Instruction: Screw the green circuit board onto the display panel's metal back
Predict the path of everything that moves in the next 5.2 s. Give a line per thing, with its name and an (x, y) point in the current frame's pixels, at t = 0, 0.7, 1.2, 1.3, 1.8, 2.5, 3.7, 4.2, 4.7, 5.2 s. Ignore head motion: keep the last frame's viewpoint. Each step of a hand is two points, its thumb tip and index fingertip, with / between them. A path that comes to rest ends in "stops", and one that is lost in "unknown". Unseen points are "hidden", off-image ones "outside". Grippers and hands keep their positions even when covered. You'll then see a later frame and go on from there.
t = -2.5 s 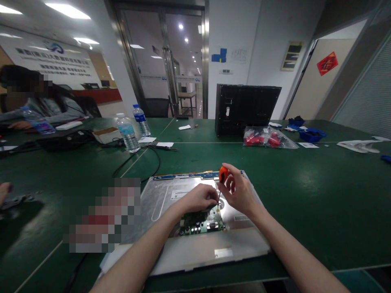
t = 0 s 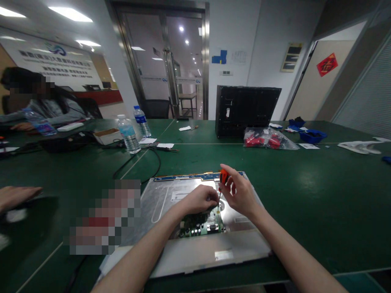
right hand: (222, 184)/(220, 167) (220, 185)/(220, 167) (221, 184)/(221, 166) (222, 184)/(221, 164) (223, 184)/(221, 164) (220, 184)/(220, 168) (221, 182)/(220, 168) (217, 177)/(214, 169) (222, 175)/(219, 168) (221, 172)/(219, 165)

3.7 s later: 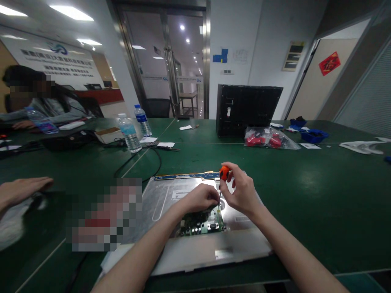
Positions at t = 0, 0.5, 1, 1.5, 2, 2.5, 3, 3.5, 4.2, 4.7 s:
right hand: (222, 181)/(221, 167) (217, 176)/(215, 168) (222, 174)/(220, 167) (221, 171)/(219, 164) (218, 174)/(217, 165) (218, 173)/(219, 164) (219, 172)/(220, 161) (220, 173)/(220, 162) (218, 176)/(218, 163) (218, 176)/(218, 164)

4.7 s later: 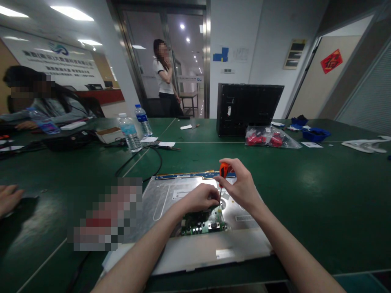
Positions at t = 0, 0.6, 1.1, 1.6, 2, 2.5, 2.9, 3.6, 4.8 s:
right hand: (219, 176)/(218, 164) (222, 176)/(218, 160) stops

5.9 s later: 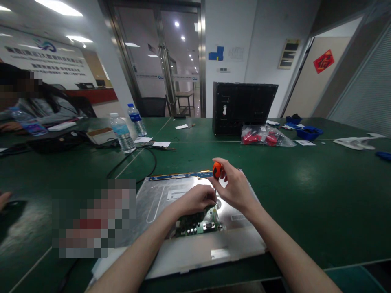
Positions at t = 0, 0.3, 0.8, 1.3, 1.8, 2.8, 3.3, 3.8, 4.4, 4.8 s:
orange and black screwdriver: (217, 174) (217, 173) (223, 169) (224, 167) (229, 170) (250, 219) (249, 216) (249, 214) (230, 181) (232, 184)
left hand: (210, 204)/(215, 205) (211, 204)/(214, 205) (204, 187)/(205, 189) (185, 195)/(184, 197) (179, 198)/(179, 202) (207, 241)/(212, 245) (218, 226)/(221, 229) (217, 226)/(220, 228) (215, 244)/(220, 241) (216, 243)/(220, 235)
right hand: (213, 178)/(213, 162) (214, 176)/(216, 161) (220, 170)/(223, 156) (220, 169)/(223, 156) (224, 171)/(228, 158) (249, 205)/(250, 196) (248, 204)/(250, 195) (248, 202)/(250, 192) (225, 175)/(228, 164) (226, 180)/(229, 169)

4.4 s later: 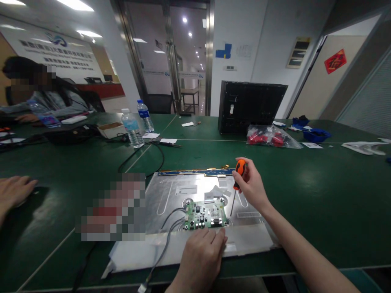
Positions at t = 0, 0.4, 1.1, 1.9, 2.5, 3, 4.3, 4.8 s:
orange and black screwdriver: (238, 179) (240, 182) (237, 184) (245, 185) (234, 211) (234, 211) (237, 184) (236, 181)
right hand: (233, 173)/(236, 163) (234, 178)/(237, 168) (232, 181)/(235, 169) (238, 183)/(235, 173) (230, 215)/(227, 214) (231, 215)/(230, 215) (231, 166)/(232, 180) (232, 172)/(237, 177)

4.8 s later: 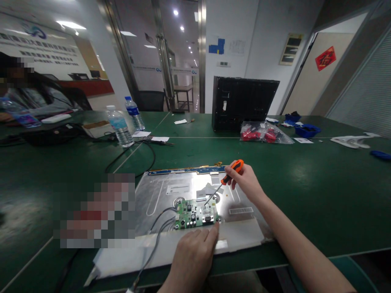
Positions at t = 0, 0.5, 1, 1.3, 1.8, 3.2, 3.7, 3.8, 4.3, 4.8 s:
orange and black screwdriver: (227, 178) (228, 182) (227, 183) (226, 184) (226, 185) (222, 196) stops
right hand: (223, 169)/(229, 174) (220, 174)/(227, 174) (220, 176)/(226, 176) (217, 178)/(224, 177) (218, 178)/(224, 177) (214, 195)/(215, 184) (216, 196)/(216, 181) (214, 195)/(215, 181) (217, 196)/(213, 183) (219, 196)/(213, 181)

